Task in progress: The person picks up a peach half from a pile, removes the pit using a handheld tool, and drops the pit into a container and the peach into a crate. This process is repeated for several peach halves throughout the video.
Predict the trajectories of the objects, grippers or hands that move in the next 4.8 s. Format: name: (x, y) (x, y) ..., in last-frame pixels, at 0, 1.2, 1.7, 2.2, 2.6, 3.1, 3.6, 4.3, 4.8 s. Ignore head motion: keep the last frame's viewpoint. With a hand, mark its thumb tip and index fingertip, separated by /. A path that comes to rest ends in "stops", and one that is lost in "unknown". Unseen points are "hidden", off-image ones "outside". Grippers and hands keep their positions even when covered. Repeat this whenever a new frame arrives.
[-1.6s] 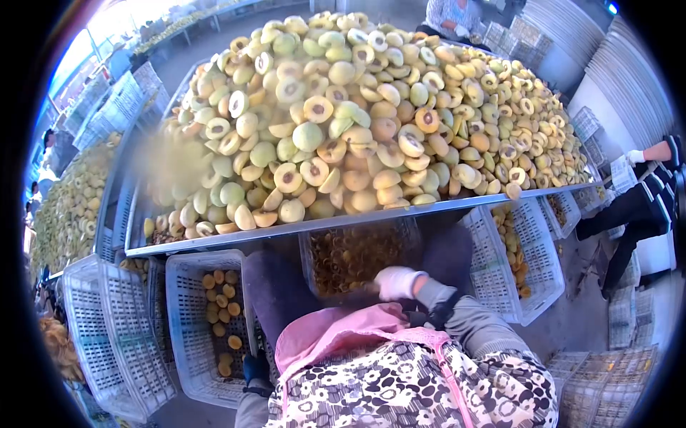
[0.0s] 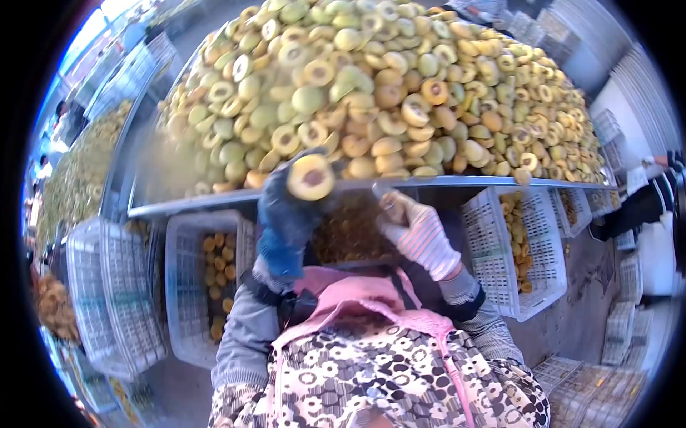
metal pitting tool: (388, 200) (369, 203) (370, 218) (383, 236) (368, 237) (359, 204) (376, 198) (366, 231) (372, 227)
yellow peach half: (311, 178) (355, 183) (367, 197) hidden hidden hidden hidden hidden hidden
yellow peach half: (285, 140) (285, 140) (285, 140) (285, 140) (291, 152) (301, 174) (359, 185) (369, 207) hidden
left hand: (276, 166)/(307, 151) (332, 157)/(361, 157) (355, 169)/(373, 174) (249, 176)/(234, 172) (288, 144)/(281, 127) (308, 146)/(322, 139) (366, 174)/(365, 153) (362, 173)/(377, 189) (250, 174)/(235, 179)
right hand: (379, 217)/(380, 188) (371, 212)/(377, 187) (363, 230)/(368, 221) (388, 243)/(393, 238) (373, 239)/(380, 240) (376, 213)/(382, 201) (376, 213)/(383, 183) (356, 242)/(350, 230) (375, 232)/(380, 225)

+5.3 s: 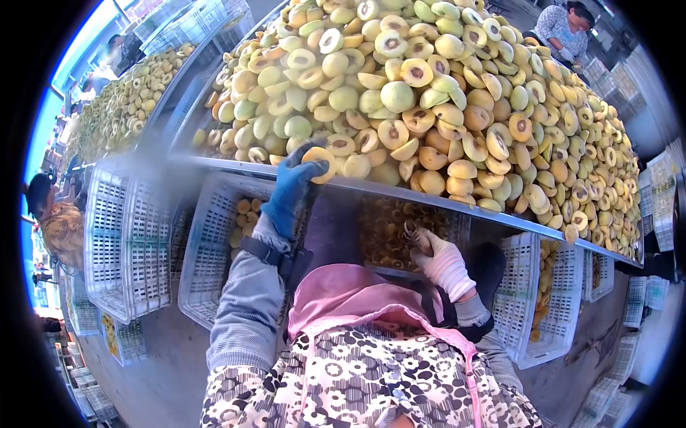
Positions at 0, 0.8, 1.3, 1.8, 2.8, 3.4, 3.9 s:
metal pitting tool: (416, 235) (461, 233) (440, 243) (438, 238) (457, 194) (455, 201) (444, 230)
orange-yellow peach half: (318, 165) (458, 217) (445, 221) (446, 217) hidden hidden hidden
yellow peach half: hidden hidden hidden (474, 191) (480, 173) (450, 199) (455, 225)
left hand: (325, 157)/(324, 143) (472, 224)/(474, 194) (433, 176)/(458, 195) (440, 181)/(454, 198) (332, 157)/(330, 147) (424, 179)/(441, 174) (430, 187)/(449, 185)
right hand: (414, 248)/(418, 228) (453, 244)/(470, 216) (437, 253)/(443, 233) (434, 243)/(434, 235) (471, 194)/(468, 169) (438, 207)/(457, 177) (441, 250)/(456, 212)

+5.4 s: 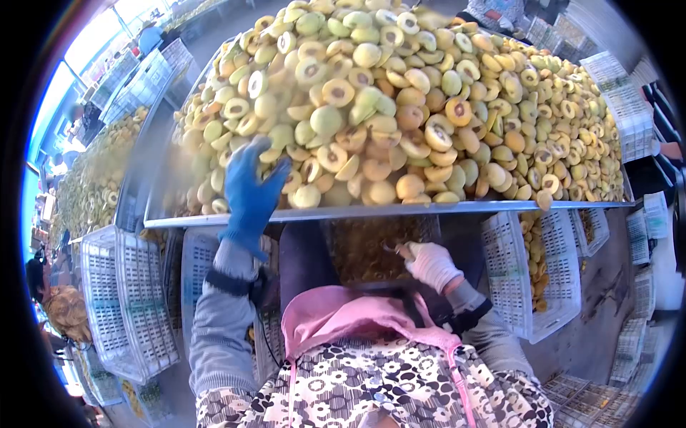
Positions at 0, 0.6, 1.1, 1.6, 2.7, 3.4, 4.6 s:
metal pitting tool: (399, 249) (410, 259) (422, 234) (399, 224) (408, 238) (405, 245) (415, 243)
pale green peach half: (326, 120) (311, 139) (389, 209) (351, 189) (389, 226) (391, 234) (410, 232)
left hand: (286, 162)/(269, 143) (292, 122)/(310, 118) (389, 196)/(400, 173) (334, 176)/(353, 167) (390, 215)/(398, 196) (384, 218)/(394, 206) (424, 221)/(422, 205)
right hand: (404, 257)/(406, 251) (412, 268)/(417, 261) (413, 248)/(423, 218) (387, 239)/(391, 220) (402, 251)/(414, 215) (402, 247)/(402, 240) (415, 243)/(417, 240)

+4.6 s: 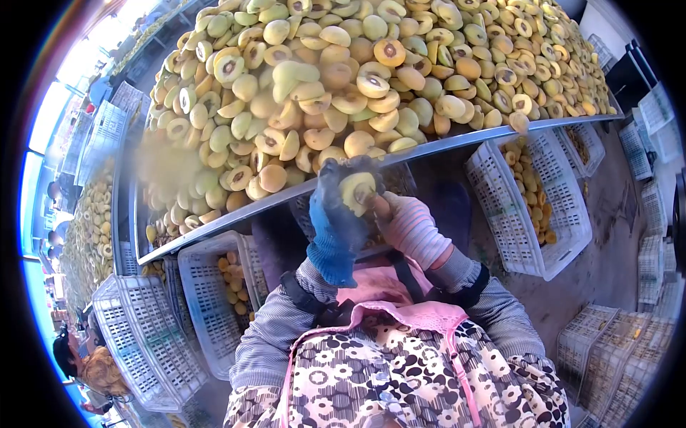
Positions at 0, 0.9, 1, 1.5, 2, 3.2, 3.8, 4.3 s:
metal pitting tool: (374, 202) (374, 191) (373, 190) (369, 217) (355, 223) (348, 202) (330, 226) (329, 248)
pale green peach half: (357, 193) (358, 184) (356, 185) (356, 196) (259, 222) hidden hidden hidden
orange-yellow peach half: (272, 178) (272, 178) (272, 178) (272, 178) (272, 178) (316, 196) (310, 208) (313, 224)
left hand: (365, 177)/(361, 160) (372, 174)/(363, 151) (362, 168)/(359, 151) (332, 166)/(358, 178) (259, 207)/(256, 201) (303, 186)/(316, 166) (286, 179)/(314, 173) (282, 186)/(312, 211)
right hand: (374, 202)/(377, 198) (372, 189)/(375, 188) (373, 189)/(374, 188) (360, 228)/(358, 225) (360, 240)/(358, 239) (347, 217)/(343, 183) (329, 237)/(336, 239) (333, 270)/(321, 265)

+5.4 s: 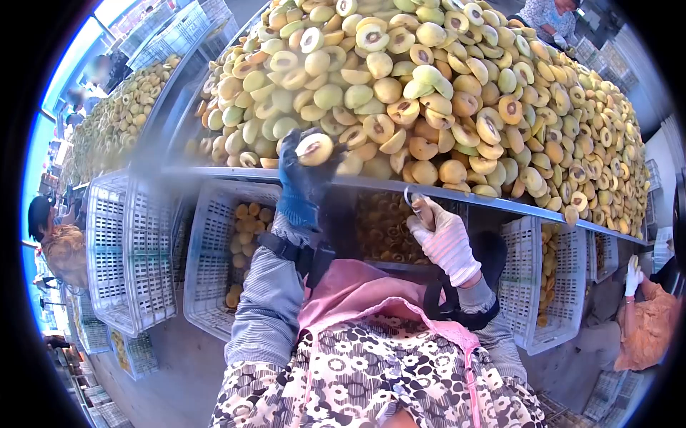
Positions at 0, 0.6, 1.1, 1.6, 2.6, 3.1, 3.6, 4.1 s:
metal pitting tool: (418, 208) (425, 215) (422, 234) (416, 236) (434, 214) (432, 218) (428, 223) (428, 225)
yellow peach half: (314, 149) (406, 197) (420, 208) (336, 193) hidden hidden hidden hidden
yellow peach half: (348, 164) (348, 164) (348, 164) (348, 164) (379, 174) (423, 208) (421, 216) (423, 219)
left hand: (296, 129)/(316, 127) (417, 183)/(422, 167) (421, 168)/(435, 183) (345, 174)/(333, 166) (347, 145)/(385, 146) (403, 188)/(432, 174) (405, 191)/(426, 186) (430, 204)/(435, 189)
right hand: (410, 221)/(413, 202) (419, 223)/(429, 199) (409, 249)/(404, 240) (413, 255)/(408, 249) (421, 227)/(426, 202) (424, 234)/(435, 199) (428, 229)/(428, 214) (428, 235)/(433, 210)

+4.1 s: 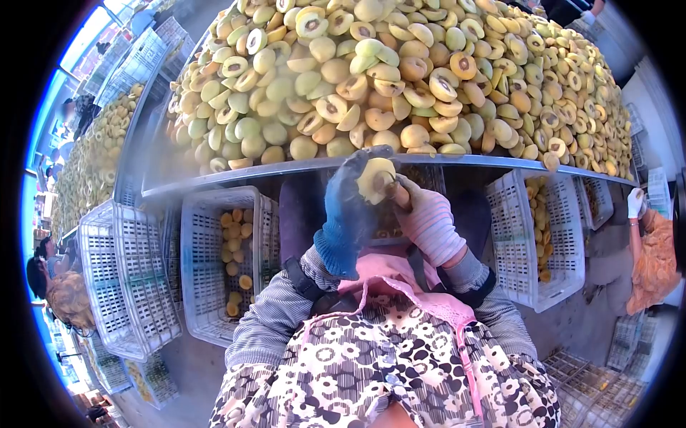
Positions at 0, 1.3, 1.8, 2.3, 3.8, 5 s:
metal pitting tool: (394, 192) (385, 223) (400, 214) (399, 206) (396, 190) (405, 188)
yellow peach half: (375, 180) (284, 191) hidden hidden hidden hidden
pale yellow peach half: hidden hidden hidden (310, 118) (379, 178) (390, 172)
left hand: (380, 164)/(387, 151) (277, 170)/(280, 167) (337, 101)/(330, 106) (317, 121)/(305, 107) (384, 169)/(381, 149) (379, 150)/(393, 136)
right hand: (396, 201)/(397, 175) (388, 235)/(391, 234) (404, 223)/(410, 222) (396, 221)/(399, 211) (397, 183)/(398, 182) (398, 194)/(403, 188)

